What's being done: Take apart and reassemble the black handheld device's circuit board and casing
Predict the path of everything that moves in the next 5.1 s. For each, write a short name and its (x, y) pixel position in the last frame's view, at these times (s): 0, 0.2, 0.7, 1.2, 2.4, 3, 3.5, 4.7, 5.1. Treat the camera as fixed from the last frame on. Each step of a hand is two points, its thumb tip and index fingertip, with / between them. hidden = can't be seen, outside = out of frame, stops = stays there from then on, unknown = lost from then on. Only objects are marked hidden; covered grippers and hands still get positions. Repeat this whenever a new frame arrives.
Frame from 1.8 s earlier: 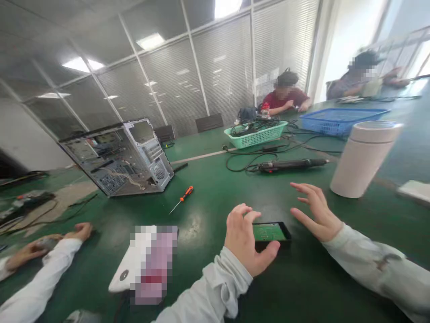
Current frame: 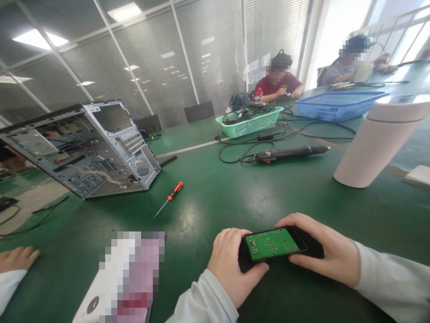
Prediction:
green circuit board with display: (271, 243) (268, 243) (263, 239) (259, 238) (256, 216) (272, 214) (252, 241) (253, 255) (253, 255)
black device casing: (275, 248) (272, 247) (268, 243) (264, 243) (253, 240) (238, 229) hidden (251, 218) (274, 201)
left hand: (261, 268)/(254, 241) (259, 263)/(251, 238) (252, 250)/(248, 231) (248, 244)/(243, 235) (249, 249)/(241, 228) (237, 238)/(226, 218) unknown
right hand: (290, 251)/(278, 228) (288, 252)/(277, 228) (282, 253)/(273, 228) (275, 250)/(267, 225) (262, 222)/(256, 208) (269, 216)/(249, 226) (261, 249)/(251, 231) (263, 203)/(260, 209) (280, 210)/(293, 205)

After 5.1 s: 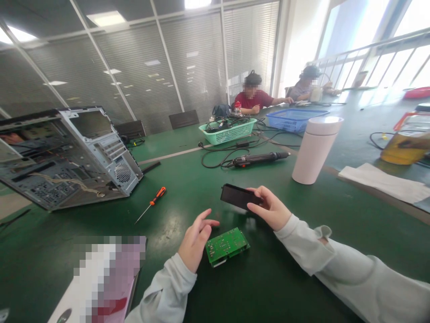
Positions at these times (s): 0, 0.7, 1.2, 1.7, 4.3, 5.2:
green circuit board with display: (227, 246) (226, 246) (216, 232) (219, 236) (310, 199) (211, 210)
black device casing: (241, 197) (357, 207) (357, 212) (357, 212) (306, 206) (211, 216)
left hand: (207, 223)/(210, 211) (230, 264)/(225, 240) (207, 220)/(213, 219) (203, 217)/(211, 221) (208, 225)/(212, 222) (208, 224)/(198, 207)
right hand: (247, 205)/(259, 201) (357, 224)/(370, 191) (220, 230)/(217, 217) (219, 225)/(214, 253) (312, 211)/(314, 191) (218, 218)/(217, 204)

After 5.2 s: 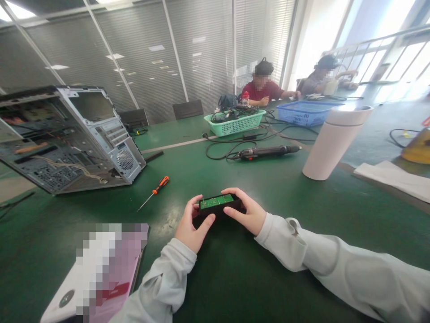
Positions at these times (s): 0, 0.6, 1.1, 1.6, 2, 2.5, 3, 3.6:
green circuit board with display: (216, 201) (221, 214) (219, 208) (220, 208) (221, 209) (215, 201) (198, 193) (201, 197)
black device casing: (218, 206) (223, 213) (221, 211) (222, 211) (224, 212) (224, 214) (224, 220) (229, 214)
left hand: (213, 215)/(203, 197) (206, 209)/(213, 223) (212, 213)/(208, 204) (209, 214)/(206, 207) (211, 214)/(207, 206) (199, 204)/(195, 202) (181, 197)/(190, 199) (190, 199)/(189, 197)
right hand: (225, 209)/(223, 195) (232, 194)/(238, 217) (233, 215)/(223, 197) (230, 215)/(225, 198) (225, 217)/(225, 198) (225, 221)/(225, 196) (225, 225)/(225, 210) (227, 194)/(229, 212)

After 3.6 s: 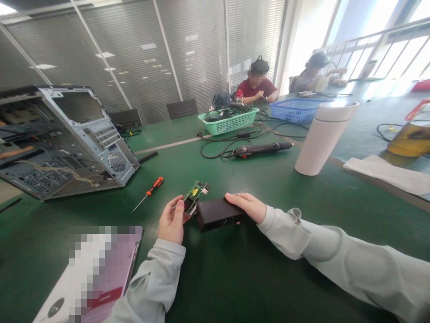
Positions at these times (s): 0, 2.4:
black device casing: (220, 214) (394, 206)
left hand: (183, 199)/(182, 198) (193, 202)/(191, 200)
right hand: (220, 193)/(223, 211) (295, 230)/(289, 196)

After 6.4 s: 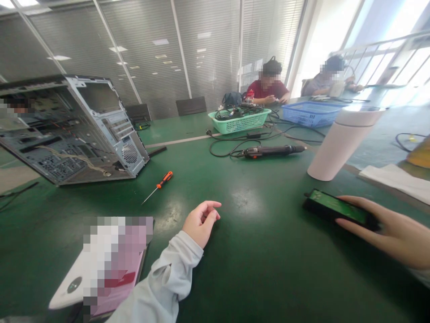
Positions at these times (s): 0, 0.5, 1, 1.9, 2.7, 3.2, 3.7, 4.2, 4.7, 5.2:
green circuit board with display: hidden (216, 210) (221, 209) hidden hidden (225, 203) (227, 205) (226, 207) (226, 207) (211, 194)
black device casing: hidden (218, 212) (224, 210) (229, 201) (230, 207) (227, 205) (230, 207) (230, 210) (231, 212) (229, 216)
left hand: (216, 212)/(221, 207) (210, 220)/(211, 195) (210, 220)/(213, 197) (218, 209)/(211, 197) (214, 204)/(211, 207) (220, 211)/(215, 201) (217, 208)/(213, 204) (218, 208)/(214, 203) (222, 213)/(218, 193) (197, 192)/(200, 189)

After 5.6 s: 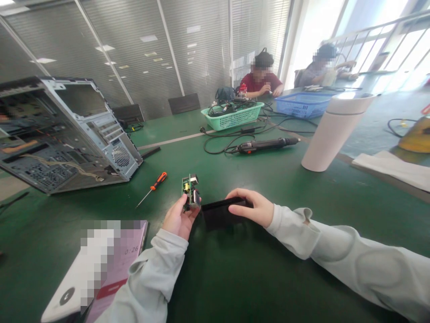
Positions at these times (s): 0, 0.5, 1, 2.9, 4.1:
green circuit board with display: (191, 193) (192, 197) (192, 196) (195, 198) (222, 233)
black device casing: (225, 214) (233, 185) (226, 187) (429, 200) (429, 200)
left hand: (187, 195)/(191, 192) (188, 195)/(194, 193) (188, 196)/(194, 193) (188, 193)/(207, 198) (208, 200)/(218, 210)
right hand: (228, 207)/(227, 201) (240, 184)/(229, 204) (230, 203)/(233, 189) (328, 215)/(321, 186) (221, 216)/(217, 248)

